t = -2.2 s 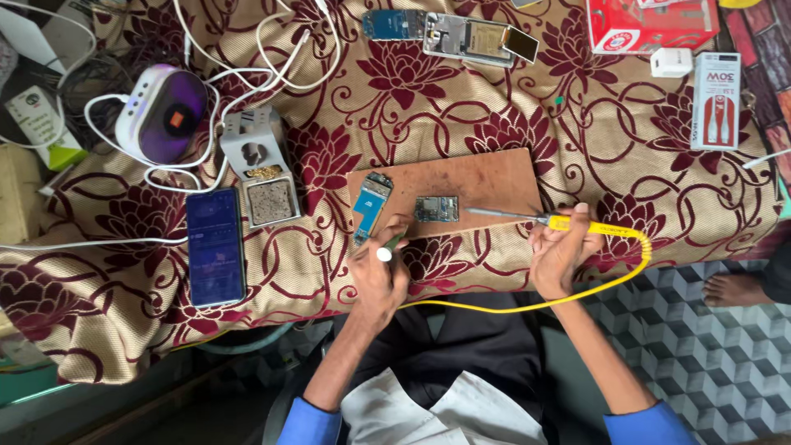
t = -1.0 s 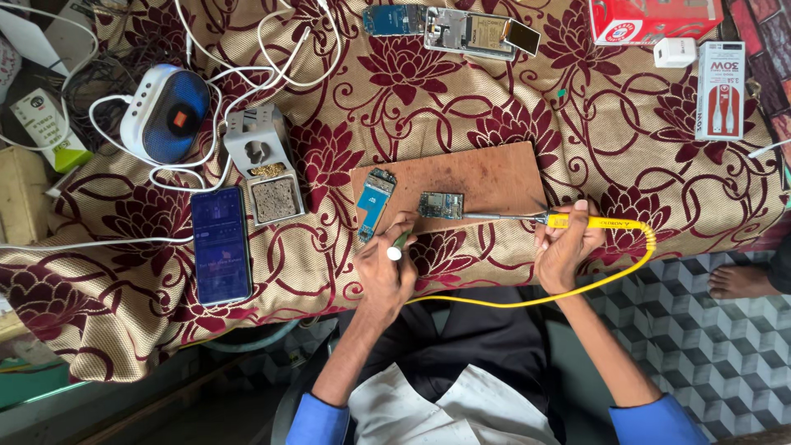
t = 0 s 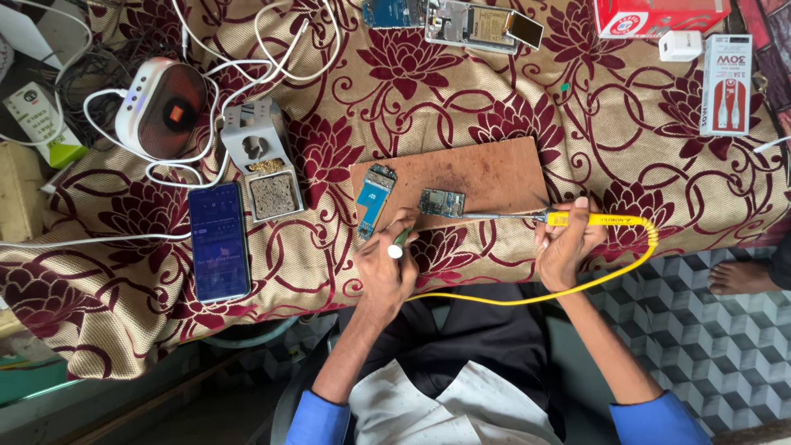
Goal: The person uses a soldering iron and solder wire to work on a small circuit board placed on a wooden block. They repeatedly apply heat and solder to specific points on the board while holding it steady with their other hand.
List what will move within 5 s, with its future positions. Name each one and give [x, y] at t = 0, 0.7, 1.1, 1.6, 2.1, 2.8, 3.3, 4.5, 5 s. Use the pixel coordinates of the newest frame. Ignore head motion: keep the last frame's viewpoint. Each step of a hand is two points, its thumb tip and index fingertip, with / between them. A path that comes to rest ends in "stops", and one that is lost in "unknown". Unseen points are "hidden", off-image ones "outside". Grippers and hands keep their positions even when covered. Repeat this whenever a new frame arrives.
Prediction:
yellow soldering iron: [555, 219] [555, 216] [560, 213] [560, 219] [562, 217] [559, 219] [561, 220] [557, 225] [538, 230]
green screwdriver with white cap: [400, 242] [403, 249] [403, 243] [404, 246] [403, 245] [404, 246] [406, 248] [415, 254] [417, 250]
left hand: [398, 240]/[405, 224] [407, 241]/[407, 232] [404, 240]/[407, 227] [404, 240]/[407, 229] [404, 245]/[407, 227] [404, 241]/[409, 227] [405, 245]/[410, 227] [407, 255]/[417, 229] [411, 254]/[420, 225]
right hand: [583, 201]/[561, 215] [582, 200]/[559, 213] [591, 198]/[563, 211] [589, 204]/[563, 218] [590, 203]/[564, 218] [588, 201]/[564, 216] [590, 204]/[565, 217] [580, 205]/[566, 223] [550, 212]/[552, 228]

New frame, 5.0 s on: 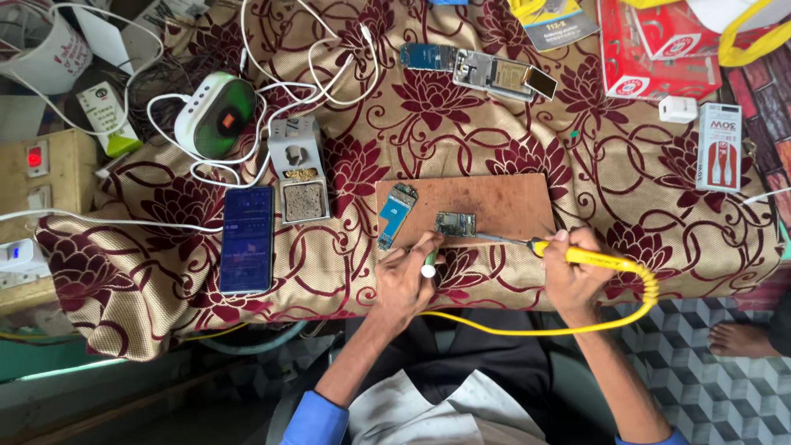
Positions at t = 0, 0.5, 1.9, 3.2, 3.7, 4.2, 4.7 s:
yellow soldering iron: [544, 250] [566, 233] [568, 239] [563, 237] stops
green screwdriver with white cap: [431, 260] [431, 254] [417, 253] stops
right hand: [555, 234]/[557, 249] [591, 218]/[580, 235] [596, 227]/[577, 232] [592, 223]/[569, 232] [596, 221]/[573, 230] [593, 222]/[571, 228] [583, 220]/[568, 228]

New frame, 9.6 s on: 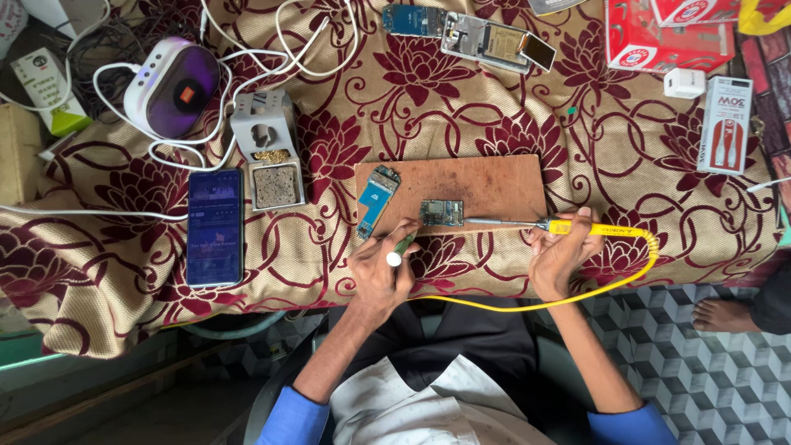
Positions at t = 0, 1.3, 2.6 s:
yellow soldering iron: [557, 226] [541, 232] [569, 226]
green screwdriver with white cap: [402, 248] [412, 248] [408, 234]
right hand: [586, 212]/[566, 219] [568, 214]/[558, 231] [608, 213]/[580, 223]

